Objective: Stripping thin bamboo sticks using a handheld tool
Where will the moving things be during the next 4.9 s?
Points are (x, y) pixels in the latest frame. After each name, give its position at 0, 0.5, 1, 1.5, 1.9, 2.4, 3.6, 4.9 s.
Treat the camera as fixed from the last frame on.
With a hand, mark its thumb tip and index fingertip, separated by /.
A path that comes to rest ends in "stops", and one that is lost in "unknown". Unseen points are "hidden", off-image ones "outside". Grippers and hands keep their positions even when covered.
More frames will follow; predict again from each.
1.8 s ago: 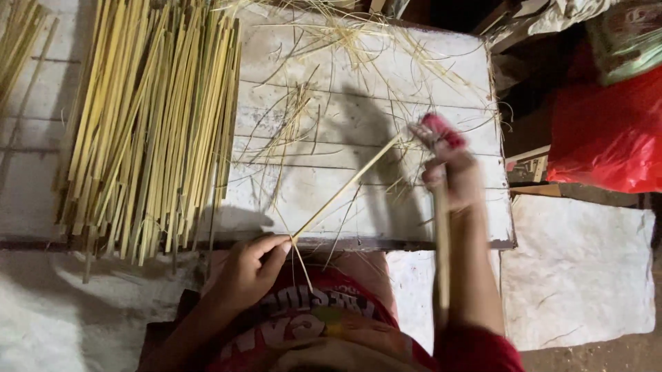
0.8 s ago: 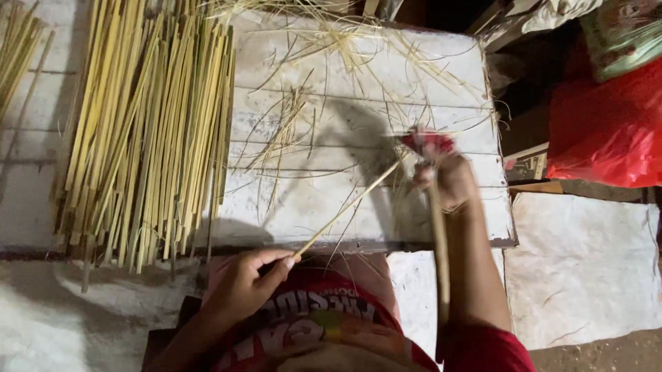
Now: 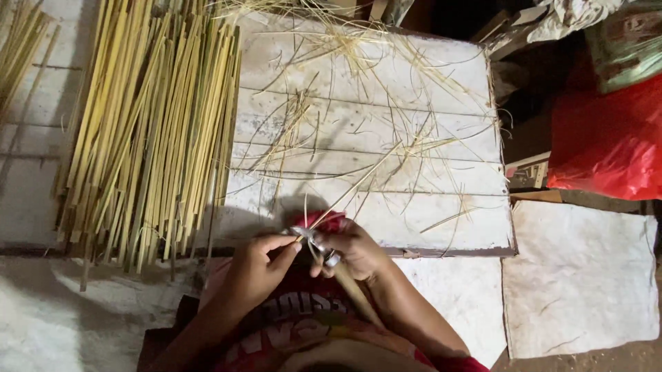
knife with long wooden handle: (348, 283) (455, 218) (432, 225) (412, 230) (430, 230) (407, 239) (409, 239) (376, 258)
thin bamboo stick: (348, 192) (353, 199) (352, 197) (345, 200) (343, 203) (330, 205) (326, 205) (298, 241)
left hand: (297, 247)/(299, 238) (292, 254)/(295, 251) (295, 248)/(295, 243) (289, 248)/(289, 244) (284, 249)/(282, 247) (277, 247)/(277, 245) (271, 247)/(271, 247) (295, 247)/(297, 246)
right hand: (329, 236)/(323, 227) (447, 152)/(436, 148) (412, 162)/(402, 149) (400, 162)/(386, 173) (419, 163)/(417, 158) (384, 181)/(373, 169) (385, 180)/(373, 166) (348, 207)/(338, 199)

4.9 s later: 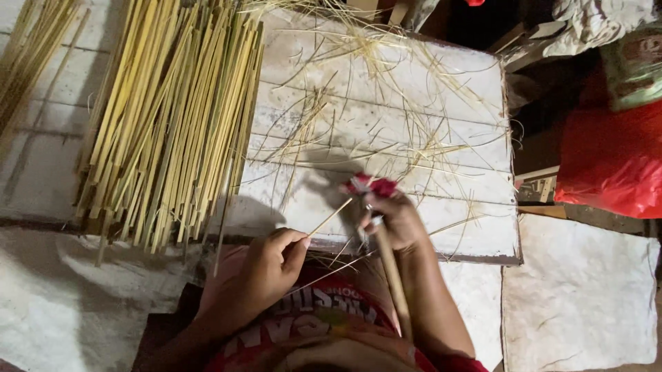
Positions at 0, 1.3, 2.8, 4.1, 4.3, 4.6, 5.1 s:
knife with long wooden handle: (386, 256) (387, 255) (361, 276) (406, 243) (363, 265) (428, 219) (415, 224)
thin bamboo stick: (310, 234) (282, 214) (309, 235) (299, 231) (298, 234) (297, 233) (303, 231)
left hand: (308, 239)/(309, 238) (284, 207)/(299, 199) (301, 245)/(301, 248) (286, 243)/(295, 237) (287, 240)/(297, 233) (285, 249)/(291, 244) (291, 245)/(299, 236)
right hand: (361, 203)/(352, 196) (382, 187)/(363, 182) (336, 227)/(326, 219) (379, 183)/(372, 172) (331, 213)/(317, 203) (405, 152)/(399, 147) (393, 159)/(381, 143)

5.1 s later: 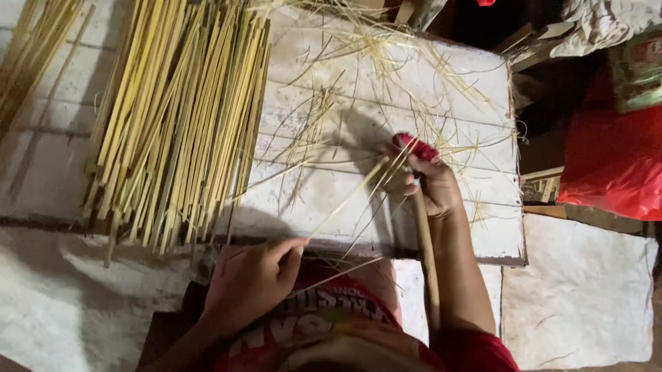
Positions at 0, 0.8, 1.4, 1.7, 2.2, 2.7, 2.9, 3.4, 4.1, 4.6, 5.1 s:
knife with long wooden handle: (423, 229) (405, 248) (412, 240) (406, 243) (409, 253) (401, 265) (357, 285) (376, 265) (357, 268) (352, 274) (351, 270)
thin bamboo stick: (310, 237) (309, 244) (307, 238) (312, 245) (310, 253) (306, 253) (304, 245) (299, 240) (283, 243) (276, 247) (271, 246)
left hand: (300, 250)/(307, 241) (295, 261)/(307, 252) (294, 252)/(308, 241) (294, 260)/(310, 247) (294, 259)/(313, 250) (285, 264)/(306, 253) (301, 250)/(310, 242) (298, 245)/(301, 241) (307, 232)/(303, 231) (304, 230)/(300, 234) (300, 230)/(300, 227)
right hand: (401, 164)/(390, 148) (380, 186)/(370, 178) (383, 182)/(369, 160) (382, 180)/(368, 171) (381, 189)/(367, 174) (373, 207)/(371, 206) (334, 238)/(321, 225) (351, 215)/(341, 200) (338, 219)/(327, 200) (328, 222)/(324, 223) (321, 233)/(312, 222)

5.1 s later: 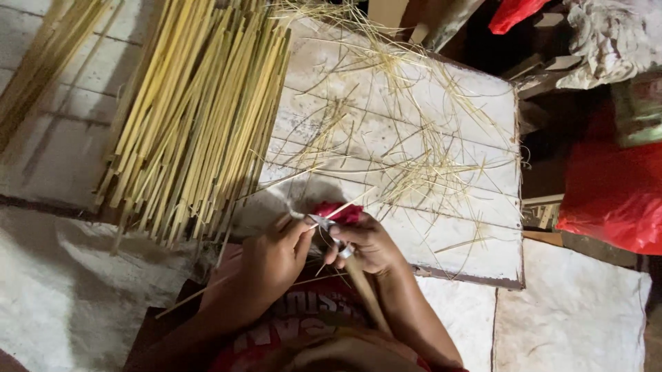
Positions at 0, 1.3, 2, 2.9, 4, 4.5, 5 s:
knife with long wooden handle: (356, 275) (374, 275) (369, 277) (395, 195) (295, 170) (394, 257) (396, 267)
thin bamboo stick: (279, 245) (295, 240) (300, 237) (200, 207) hidden hidden hidden
left hand: (309, 232)/(309, 228) (297, 240)/(302, 233) (303, 241)/(309, 233) (193, 230)/(201, 222) (86, 91)/(65, 84) (267, 163)/(267, 167) (265, 178)/(257, 177)
right hand: (329, 236)/(320, 225) (359, 220)/(347, 212) (342, 222)/(332, 215) (376, 118)/(369, 102) (231, 98)/(219, 81) (384, 202)/(377, 192) (383, 210)/(379, 200)

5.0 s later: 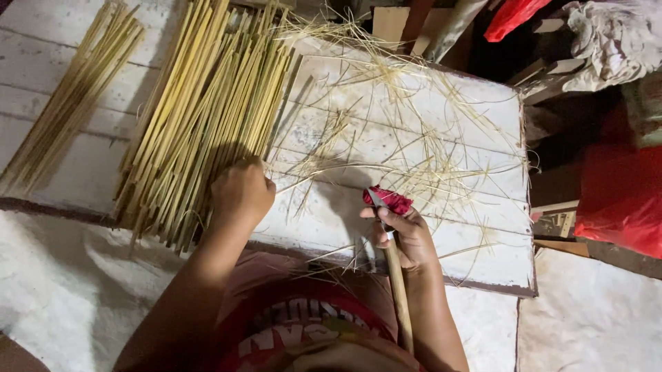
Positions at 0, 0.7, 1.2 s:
knife with long wooden handle: (394, 269) (395, 271) (381, 277)
thin bamboo stick: (283, 124) (334, 210) (356, 202)
left hand: (268, 185)/(261, 184) (292, 238)/(301, 229) (309, 240)/(310, 237)
right hand: (381, 213)/(377, 204) (378, 203)/(372, 192) (358, 211)/(354, 206)

